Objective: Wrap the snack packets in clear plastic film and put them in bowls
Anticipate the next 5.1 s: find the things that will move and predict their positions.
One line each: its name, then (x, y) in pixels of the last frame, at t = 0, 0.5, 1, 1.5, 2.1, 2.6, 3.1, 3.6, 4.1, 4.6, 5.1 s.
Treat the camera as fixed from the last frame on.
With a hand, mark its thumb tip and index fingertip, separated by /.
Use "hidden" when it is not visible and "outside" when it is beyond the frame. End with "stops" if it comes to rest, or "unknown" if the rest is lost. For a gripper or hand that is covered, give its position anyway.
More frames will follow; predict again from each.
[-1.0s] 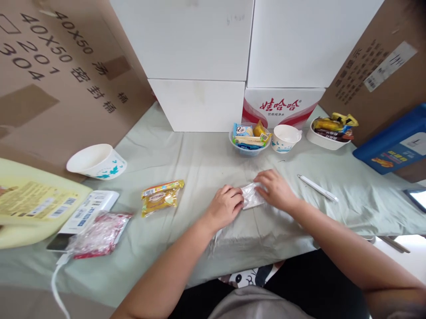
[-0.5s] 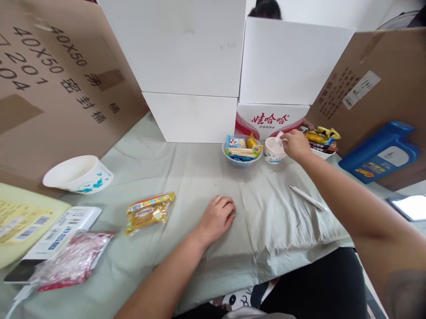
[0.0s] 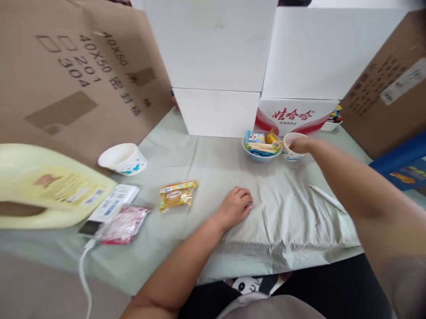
yellow snack packets: (178, 195) (182, 192) (260, 202) (261, 200) (272, 205) (271, 205) (268, 202) (263, 205) (263, 203) (264, 208) (261, 218)
white utility knife: (328, 198) (319, 192) (295, 185) (279, 197) (291, 195) (323, 202) stops
clear plastic film: hidden hidden (261, 202) (260, 202) (270, 204) (271, 202) (278, 197) (263, 203) (261, 198) (268, 210) (268, 215)
left hand: (249, 206)/(252, 204) (194, 204)/(195, 177) (259, 211)/(256, 189) (252, 201)/(252, 181) (260, 213)/(259, 211) (261, 211)/(264, 203) (255, 207)/(264, 198) (249, 194)/(249, 196) (251, 202)/(254, 204) (252, 199)/(259, 191) (251, 206)/(261, 200)
right hand: (287, 136)/(294, 142) (319, 189)/(319, 185) (298, 188)/(292, 183) (272, 210)/(270, 192) (288, 203)/(282, 193) (289, 206)/(287, 189) (296, 191)/(294, 191) (273, 214)/(270, 200) (283, 196)/(280, 198) (284, 198)/(272, 194) (268, 213)/(267, 192)

